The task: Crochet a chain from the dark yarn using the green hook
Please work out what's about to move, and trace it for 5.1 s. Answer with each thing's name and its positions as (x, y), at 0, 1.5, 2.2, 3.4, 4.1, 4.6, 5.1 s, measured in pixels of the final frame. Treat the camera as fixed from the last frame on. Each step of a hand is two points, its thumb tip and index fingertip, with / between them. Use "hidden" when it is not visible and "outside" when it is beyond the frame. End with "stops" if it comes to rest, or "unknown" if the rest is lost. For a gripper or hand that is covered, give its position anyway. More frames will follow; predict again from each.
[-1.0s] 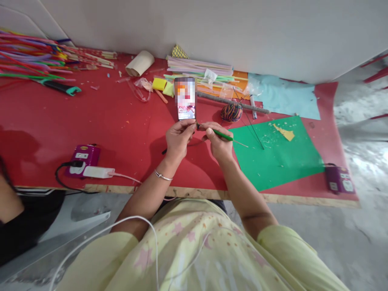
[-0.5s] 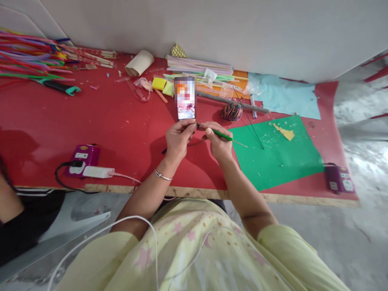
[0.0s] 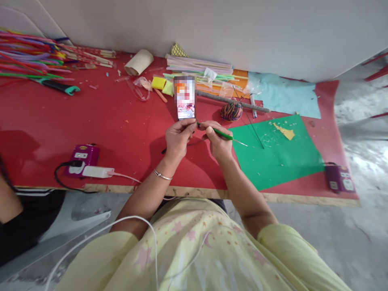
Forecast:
green crochet hook: (222, 133) (223, 133) (220, 131) (220, 133) (221, 133) (219, 137) (213, 142)
right hand: (206, 128)/(204, 126) (209, 126)/(205, 125) (212, 123)/(206, 126) (214, 118)/(204, 124) (211, 120)/(204, 124) (210, 125)/(200, 122) (204, 132)/(197, 131)

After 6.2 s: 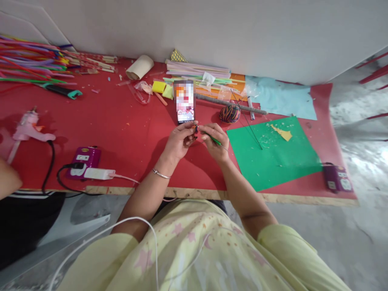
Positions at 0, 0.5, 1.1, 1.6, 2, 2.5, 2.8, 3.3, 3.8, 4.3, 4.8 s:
green crochet hook: (215, 141) (217, 137) (216, 138) (217, 138) (217, 139) (217, 141) (217, 142) (220, 139) (219, 133) (212, 133) (210, 134)
right hand: (201, 137)/(199, 128) (206, 133)/(201, 127) (202, 137)/(199, 130) (202, 137)/(200, 130) (202, 137)/(199, 132) (201, 139)/(197, 134) (201, 140)/(197, 136) (205, 139)/(202, 136) (208, 130)/(203, 133) (212, 124)/(202, 130) (209, 125)/(201, 127)

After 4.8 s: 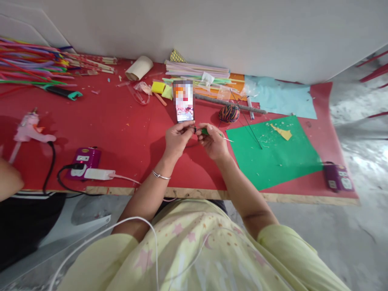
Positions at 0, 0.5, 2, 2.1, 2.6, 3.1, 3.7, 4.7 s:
green crochet hook: (209, 133) (201, 120) (205, 128) (205, 128) (196, 138) (211, 125) (186, 102) (218, 120)
dark yarn chain: (195, 130) (180, 122) (189, 128) (189, 129) (184, 131) (192, 127) (172, 113) (198, 125)
left hand: (196, 129)/(194, 122) (180, 120)/(177, 116) (188, 125)/(186, 120) (187, 125)/(186, 120) (187, 125)/(184, 120) (192, 129)/(191, 124) (173, 116)/(170, 112) (196, 133)/(198, 123)
right hand: (208, 125)/(200, 126) (187, 117)/(182, 121) (198, 121)/(193, 125) (197, 122)/(192, 126) (189, 130)/(184, 129) (203, 121)/(197, 122) (172, 100)/(174, 108) (206, 118)/(201, 121)

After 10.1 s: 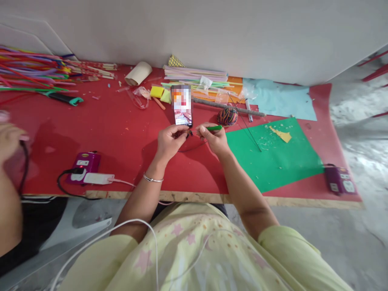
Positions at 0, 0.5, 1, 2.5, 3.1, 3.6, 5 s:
green crochet hook: (213, 129) (211, 131) (211, 132) (208, 134) (209, 132) (210, 131) (205, 131)
left hand: (189, 134)/(189, 128) (186, 132)/(187, 128) (184, 129)/(185, 126) (183, 129)/(184, 126) (185, 129)/(183, 125) (186, 129)/(183, 126) (185, 127)/(176, 127)
right hand: (201, 127)/(197, 130) (197, 129)/(195, 131) (197, 129)/(194, 131) (194, 132)/(192, 132) (197, 129)/(194, 130) (198, 128)/(194, 128) (199, 126)/(194, 126)

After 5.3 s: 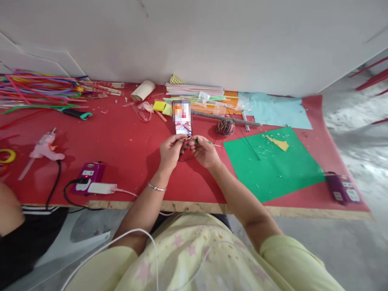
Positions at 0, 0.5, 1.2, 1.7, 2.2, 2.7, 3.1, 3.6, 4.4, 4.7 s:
green crochet hook: (204, 142) (203, 142) (204, 147) (202, 150) (204, 146) (204, 148) (203, 151) (204, 151) (203, 153) (202, 155)
right hand: (198, 137)/(194, 138) (198, 137)/(193, 138) (193, 144)/(189, 139) (190, 147)/(186, 142) (194, 143)/(190, 139) (192, 145)/(189, 140) (192, 147)/(188, 142) (191, 148)/(187, 144) stops

